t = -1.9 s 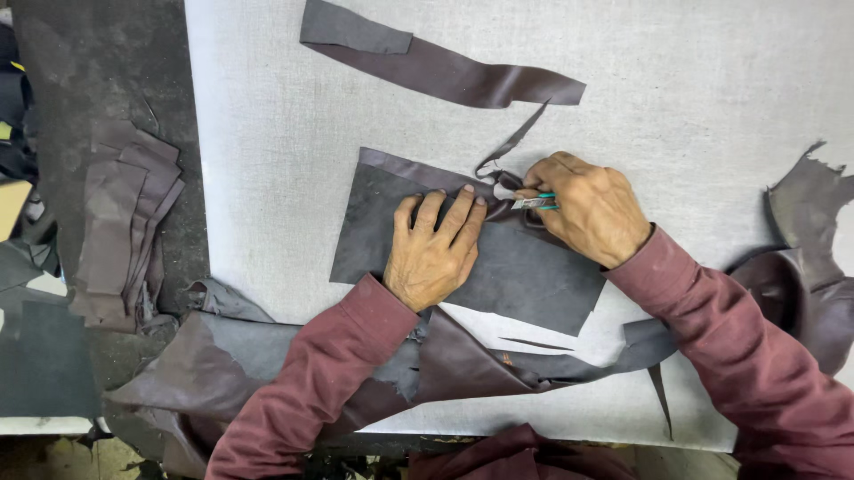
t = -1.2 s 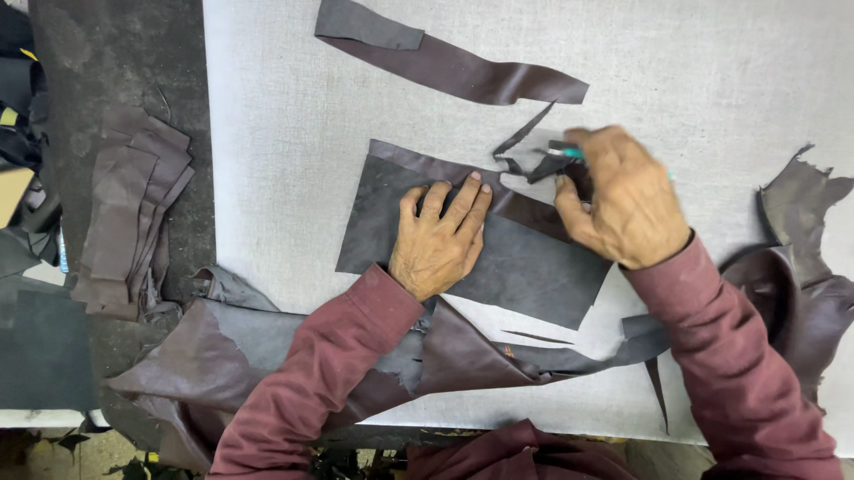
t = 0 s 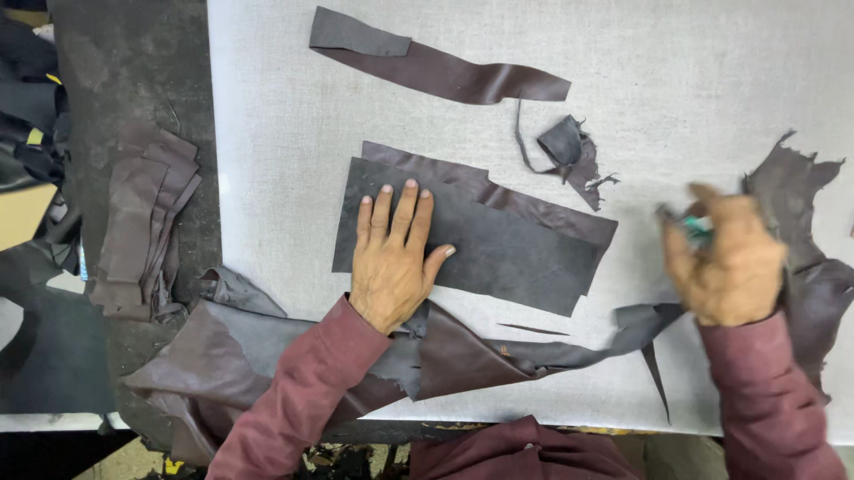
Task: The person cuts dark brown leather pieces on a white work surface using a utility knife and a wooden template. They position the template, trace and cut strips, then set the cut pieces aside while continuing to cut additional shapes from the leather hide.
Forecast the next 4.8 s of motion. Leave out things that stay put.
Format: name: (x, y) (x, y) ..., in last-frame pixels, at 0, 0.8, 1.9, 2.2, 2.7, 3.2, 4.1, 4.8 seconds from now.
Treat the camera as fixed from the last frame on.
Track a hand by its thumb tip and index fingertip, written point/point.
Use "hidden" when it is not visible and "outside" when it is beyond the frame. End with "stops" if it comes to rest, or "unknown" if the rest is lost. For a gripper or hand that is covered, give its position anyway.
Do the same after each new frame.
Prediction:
teal utility knife: (694, 227) (582, 140) (661, 105) (720, 181) (745, 247) (649, 240) (582, 235) (569, 293)
long curved leather strip: (440, 72) (440, 72) (495, 83) (591, 50) (622, 95) (574, 190) (482, 203) (515, 348)
wide dark grey leather panels: (474, 233) (488, 225) (488, 225) (488, 225) (488, 225) (488, 225) (502, 236) (506, 350)
small ragged leather scrap: (571, 153) (558, 141) (573, 152) stops
left hand: (453, 245)/(429, 192) outside/(647, 471) (369, 19)/(376, 7) (574, 66)/(578, 32) (568, 68)/(561, 63) (510, 138)/(529, 123) (448, 207)/(396, 184) (452, 311)/(479, 304)
right hand: (667, 214)/(694, 187) (559, 136)/(576, 101) (624, 111)/(642, 91) (682, 168)/(702, 148) (700, 212)/(728, 180) (592, 244)/(587, 237) (556, 243)/(583, 217) (519, 296)/(528, 242)

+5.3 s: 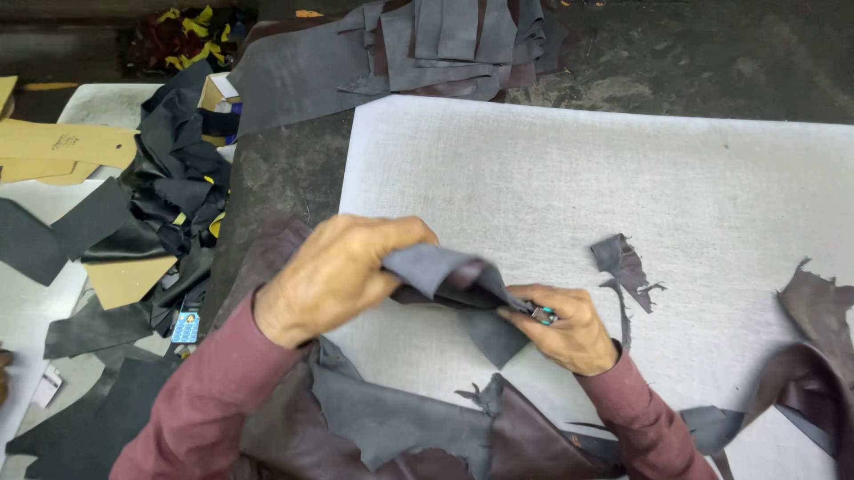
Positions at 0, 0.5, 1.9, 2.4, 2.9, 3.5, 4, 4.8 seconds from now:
teal utility knife: (544, 315) (510, 85) (613, 420) (557, 433) (546, 420) (559, 427) (581, 446) (601, 416)
wide dark grey leather panels: (467, 296) (467, 57) hidden hidden hidden hidden hidden hidden
stack of brown leather strips: (271, 253) hidden (270, 280) hidden hidden (498, 269) (509, 275) (512, 272)
left hand: (412, 269)/(438, 247) (434, 67)/(430, 21) (293, 297)/(242, 281) (366, 253)/(331, 241) unknown
right hand: (508, 315)/(501, 289) outside/(496, 19) (582, 412)/(592, 394) (554, 432)/(563, 407) (550, 425)/(555, 401) (551, 426)/(556, 402) (557, 437)/(562, 406) (584, 372)/(568, 374)

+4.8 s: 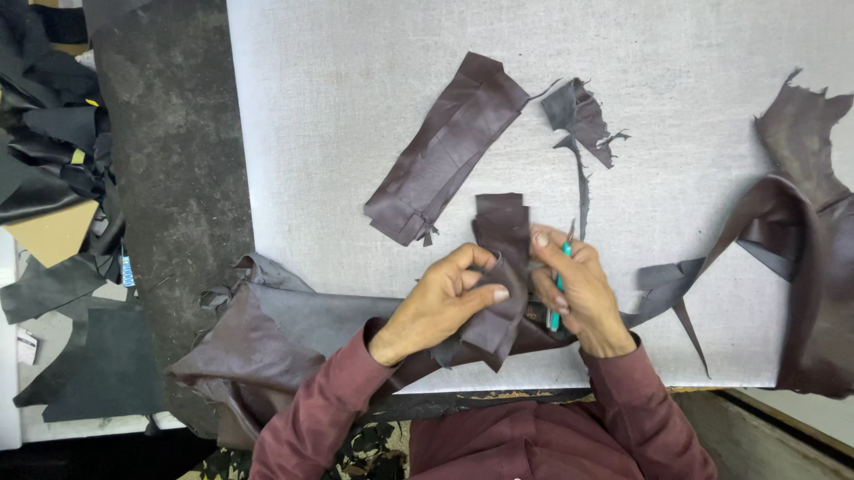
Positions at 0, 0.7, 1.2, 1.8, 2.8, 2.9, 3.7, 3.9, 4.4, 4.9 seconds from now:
teal utility knife: (562, 277) (609, 231) (646, 235) (663, 302) (565, 304) (577, 318) (565, 244) (563, 272) (590, 309) (539, 260)
left hand: (497, 285)/(496, 266) (460, 252)/(451, 221) (442, 240)/(441, 218) (448, 241)/(442, 226) (493, 330)/(504, 313) (478, 348)/(489, 327) (455, 251)/(452, 235) (453, 253)/(456, 236) (442, 304)/(448, 286) (454, 277)/(451, 232)
right hand: (543, 238)/(529, 242) (578, 223)/(594, 206) (608, 219)/(619, 219) (617, 269)/(628, 248) (548, 303)/(538, 265) (561, 319)/(550, 292) (549, 248)/(563, 232) (556, 277)/(562, 259) (567, 304)/(560, 276) (542, 266)/(542, 245)

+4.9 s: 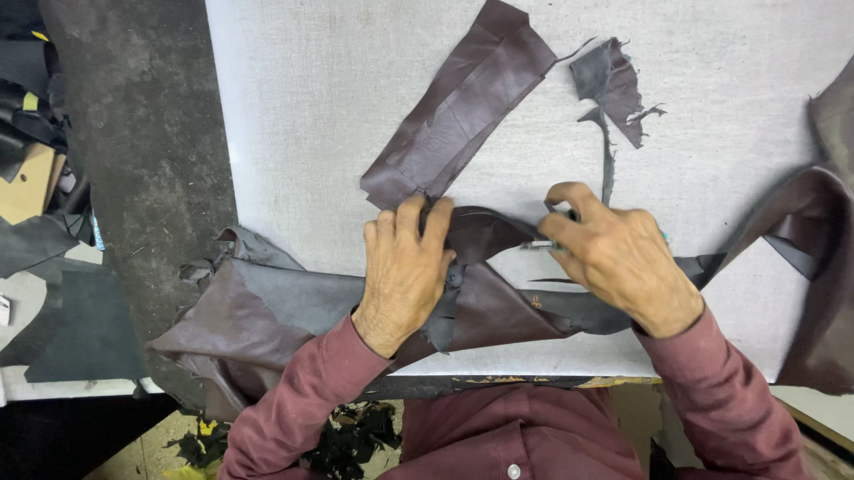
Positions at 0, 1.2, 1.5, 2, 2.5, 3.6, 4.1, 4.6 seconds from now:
teal utility knife: (547, 244) (540, 264) (624, 181) (584, 228) (543, 253) (513, 250) (512, 199) (472, 67)
left hand: (455, 258)/(454, 210) (496, 244)/(481, 219) (469, 263)/(459, 246) (401, 163)/(376, 161) (477, 319)/(473, 282) (385, 179)/(372, 181) (373, 229)/(365, 228) (302, 152)/(288, 146)
right hand: (550, 251)/(552, 228) (516, 227)/(500, 231) (566, 173)/(575, 168) (549, 212)/(569, 186) (515, 217)/(509, 184) (478, 243)/(476, 220) (472, 154)/(494, 186) (444, 77)/(457, 96)

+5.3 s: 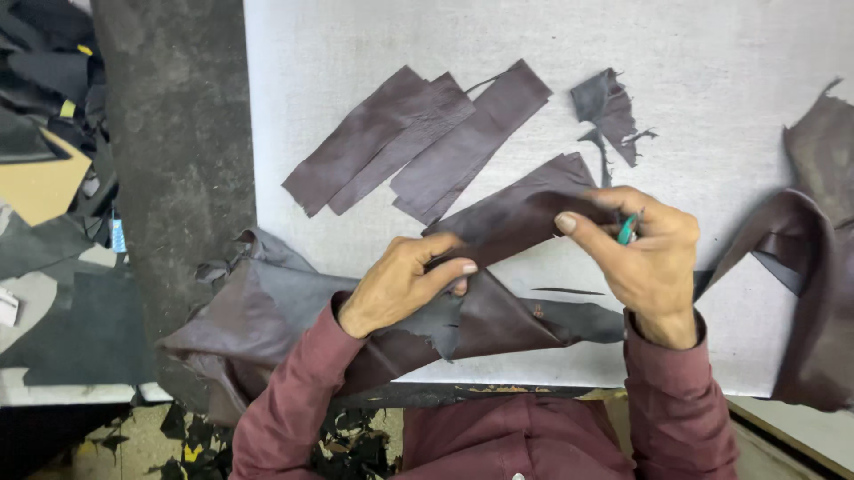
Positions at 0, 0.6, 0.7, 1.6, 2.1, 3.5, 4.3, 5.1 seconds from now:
teal utility knife: (628, 228) (571, 114) (549, 81) (735, 184) (605, 179) (704, 147) (468, 90) (645, 219)
left hand: (473, 270)/(471, 265) (372, 158)/(333, 124) (362, 155)/(326, 127) (482, 222)/(463, 208) (457, 245)/(430, 232) (467, 212)/(463, 217) (347, 164)/(325, 163) (502, 277)/(492, 244)
right hand: (554, 224)/(565, 209) (549, 115)/(571, 96) (531, 95)/(554, 78) (635, 165)/(663, 139) (569, 183)/(595, 152) (614, 136)/(644, 117) (450, 111)/(473, 95) (569, 212)/(577, 193)

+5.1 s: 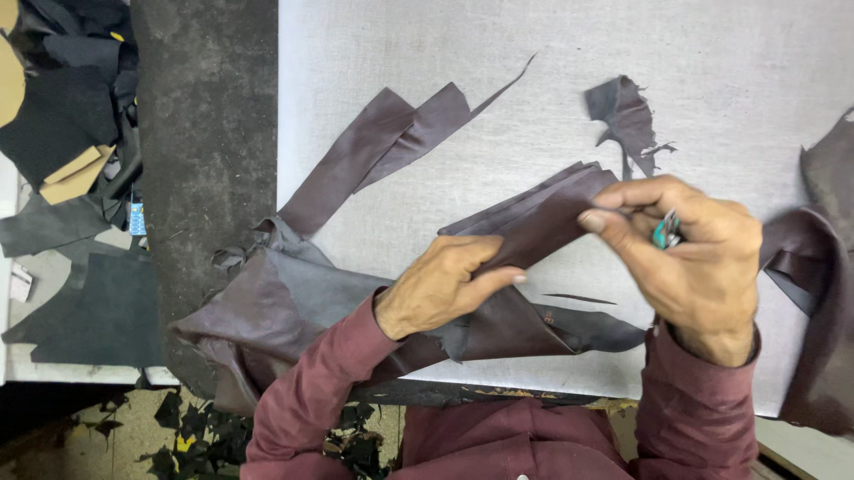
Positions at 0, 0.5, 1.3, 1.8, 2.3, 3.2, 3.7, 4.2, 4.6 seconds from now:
teal utility knife: (666, 229) (628, 190) (550, 267) (630, 191) (501, 296) (580, 199) (622, 164) outside outside
stack of brown leather strips: (514, 213) (514, 213) (514, 213) (514, 213) (514, 213) (558, 221) (412, 79) (341, 56) (341, 56)
brown leather strip with thin tail: (416, 133) (416, 133) (416, 133) (416, 133) (452, 197) (549, 221) (411, 79) (347, 53) (347, 53)
large brown leather hide: (487, 331) (487, 331) (487, 331) (487, 331) (487, 331) (487, 331) (487, 331) (466, 313) (554, 318)
left hand: (519, 280)/(509, 247) (420, 206)/(390, 194) (466, 310)/(455, 278) (432, 201)/(408, 176) (439, 219)/(420, 202) (518, 255)/(502, 201) (389, 115)/(383, 99) (496, 147)/(473, 90) (806, 213)/(816, 198)
right hand: (589, 219)/(598, 201) (596, 185)/(630, 168) (523, 235)/(515, 212) (585, 187)/(643, 148) (484, 239)/(461, 230) (555, 208)/(581, 192) (583, 155)/(638, 96) (848, 362)/outside outside

